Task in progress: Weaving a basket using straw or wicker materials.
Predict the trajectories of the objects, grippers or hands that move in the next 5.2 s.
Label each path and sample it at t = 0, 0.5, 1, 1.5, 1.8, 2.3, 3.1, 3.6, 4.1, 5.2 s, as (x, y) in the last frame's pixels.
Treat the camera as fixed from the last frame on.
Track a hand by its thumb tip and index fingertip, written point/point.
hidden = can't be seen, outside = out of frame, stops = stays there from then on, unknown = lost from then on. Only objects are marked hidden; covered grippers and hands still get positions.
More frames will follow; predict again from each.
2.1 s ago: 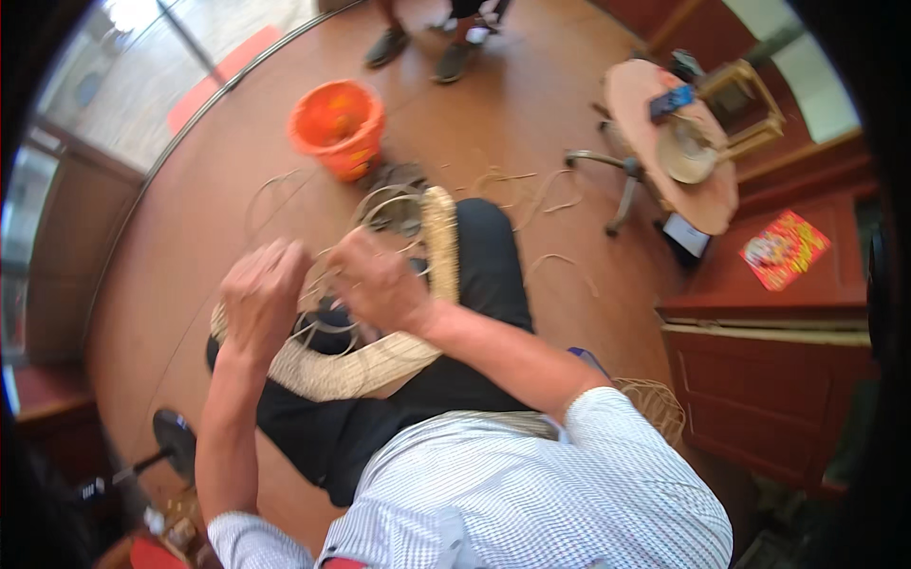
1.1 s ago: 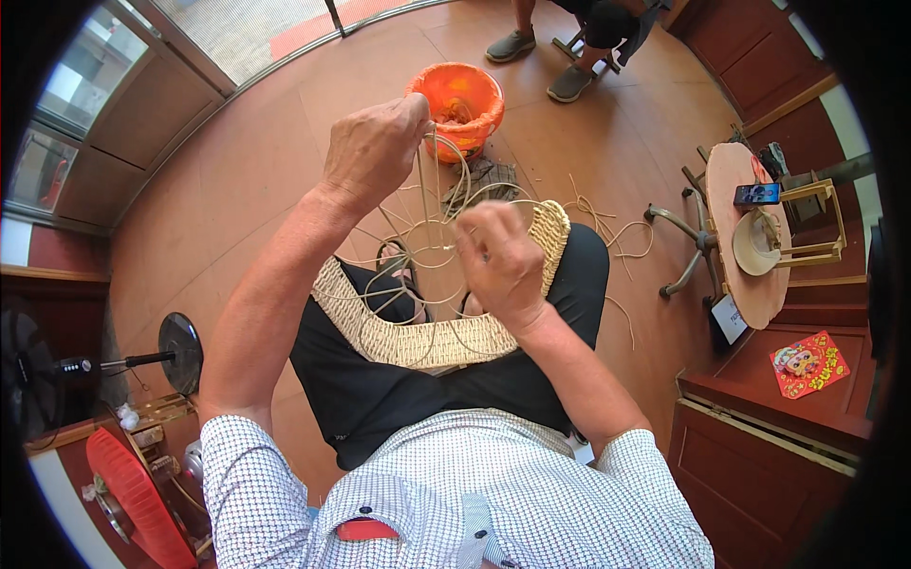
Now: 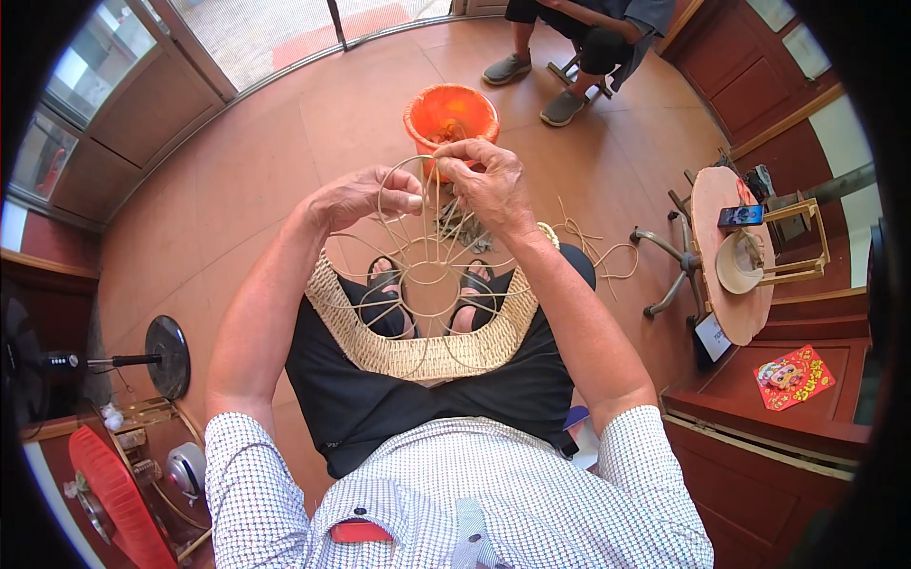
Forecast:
long straw strand: (431, 192) (423, 157) (437, 168) (435, 152) (385, 100) (221, 95) (441, 186) (449, 179) (448, 195) (276, 120)
left hand: (421, 199)/(421, 202) (407, 172)/(406, 166) (438, 186)/(424, 183) (431, 134)/(433, 159) (321, 71)/(352, 86) (100, 54)/(87, 51) (434, 207)/(431, 200) (460, 189)/(449, 195) (439, 139)/(456, 153) (202, 82)/(206, 66)

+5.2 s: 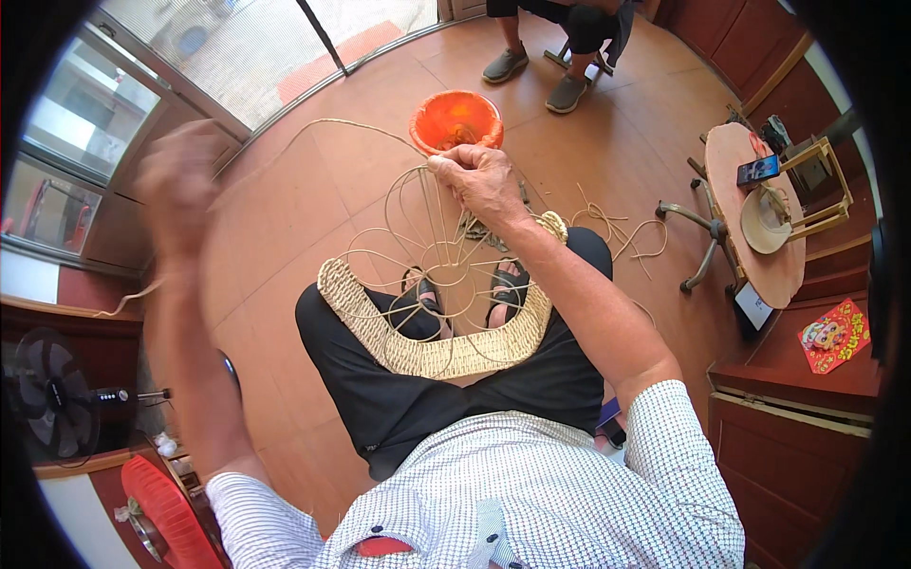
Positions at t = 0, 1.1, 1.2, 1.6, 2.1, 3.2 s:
long straw strand: (270, 159) (443, 224) (444, 230) (450, 235) (422, 243) (419, 252)
left hand: (197, 138)/(197, 123) (437, 228)/(438, 238) (441, 237)/(440, 249) (446, 237)/(446, 250) (386, 222)/(383, 222) (434, 286)/(422, 291)

